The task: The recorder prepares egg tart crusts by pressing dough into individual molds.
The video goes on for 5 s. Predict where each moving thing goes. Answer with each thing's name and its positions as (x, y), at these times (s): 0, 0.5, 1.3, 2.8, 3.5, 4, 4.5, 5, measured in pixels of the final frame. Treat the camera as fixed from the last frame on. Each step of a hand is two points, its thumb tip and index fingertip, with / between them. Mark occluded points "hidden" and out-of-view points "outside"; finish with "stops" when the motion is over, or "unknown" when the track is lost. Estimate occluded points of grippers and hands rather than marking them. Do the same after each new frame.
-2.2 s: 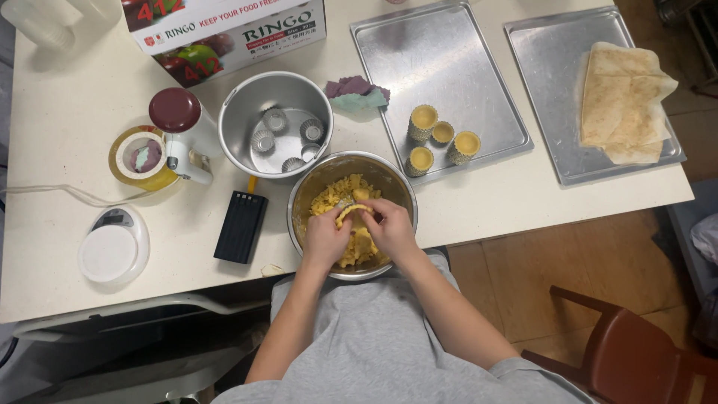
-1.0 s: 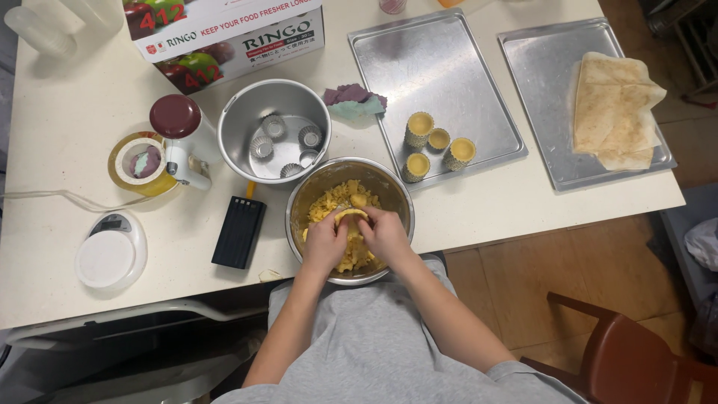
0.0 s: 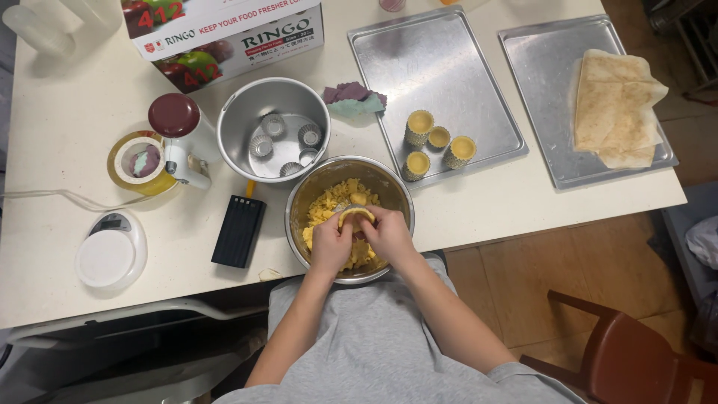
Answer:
left hand: (351, 217)/(354, 212) (351, 217)/(349, 207) (353, 215)/(354, 210) (359, 217)/(354, 205) (358, 217)/(345, 228) (338, 205)/(337, 201) (342, 210)/(345, 210) (340, 206)/(347, 206)

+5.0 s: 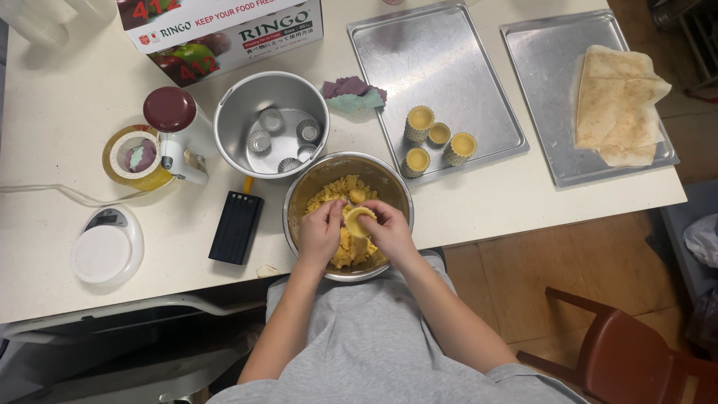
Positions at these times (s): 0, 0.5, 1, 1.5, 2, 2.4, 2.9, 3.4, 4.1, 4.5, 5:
left hand: (339, 203)/(345, 203) (335, 204)/(339, 208) (348, 211)/(348, 212) (349, 214)/(346, 216) stops

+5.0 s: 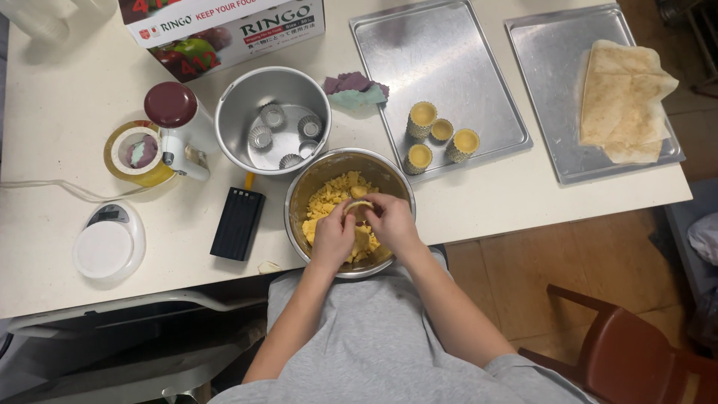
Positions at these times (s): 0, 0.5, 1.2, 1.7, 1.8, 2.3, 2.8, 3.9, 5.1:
left hand: (352, 213)/(351, 200) (353, 209)/(356, 206) (340, 203)/(340, 193) (354, 211)/(347, 223) (343, 206)/(344, 217) (361, 212)/(347, 220) (339, 204)/(336, 197) (336, 204)/(337, 214) (350, 211)/(342, 221)
right hand: (364, 209)/(365, 197) (362, 212)/(360, 201) (364, 216)/(362, 205) (359, 219)/(354, 214) (359, 219)/(356, 213) (361, 221)/(358, 211) stops

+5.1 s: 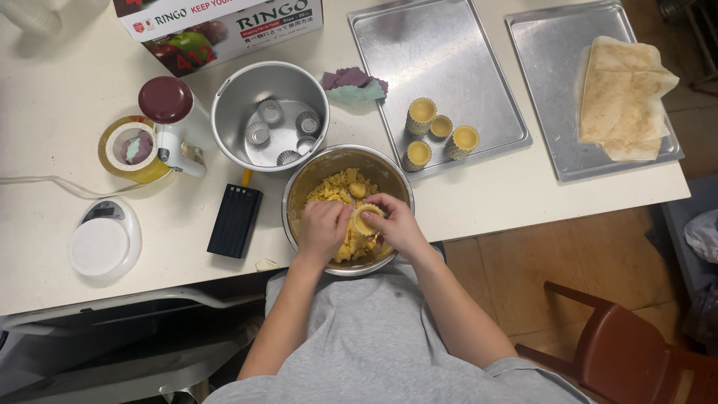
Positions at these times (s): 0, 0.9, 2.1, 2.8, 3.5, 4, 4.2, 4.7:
left hand: (351, 207)/(342, 217) (342, 211)/(339, 196) (334, 210)/(332, 193) (353, 211)/(351, 203) (355, 212)/(352, 194) (355, 212)/(356, 200) stops
right hand: (362, 215)/(363, 207) (367, 212)/(364, 203) (373, 203)/(369, 195) (362, 210)/(362, 199) stops

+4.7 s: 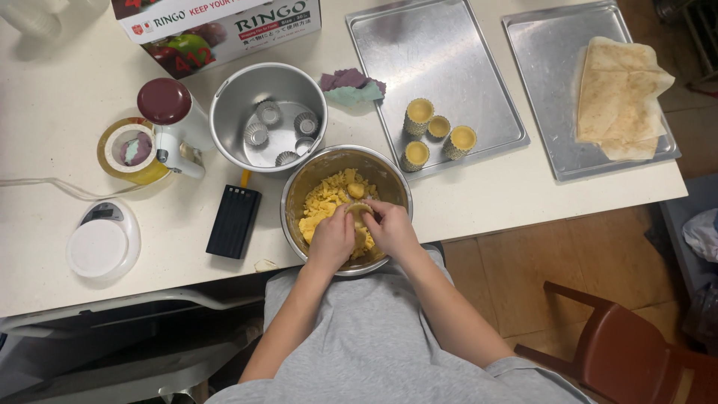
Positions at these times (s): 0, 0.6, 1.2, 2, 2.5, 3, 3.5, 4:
fluted tart mold lined with yellow dough: (359, 214) (362, 215) (354, 214) (359, 233) (361, 226) (367, 222) stops
left hand: (350, 214)/(350, 205) (346, 211)/(349, 207) (343, 211)/(341, 206) (350, 216)/(340, 228) (349, 210)/(343, 218) (338, 206)/(335, 205) (344, 208)/(342, 220) (351, 209)/(345, 220)
right hand: (361, 212)/(361, 201) (363, 211)/(365, 206) (356, 215)/(356, 206) (353, 224)/(348, 217) (357, 225)/(357, 209) stops

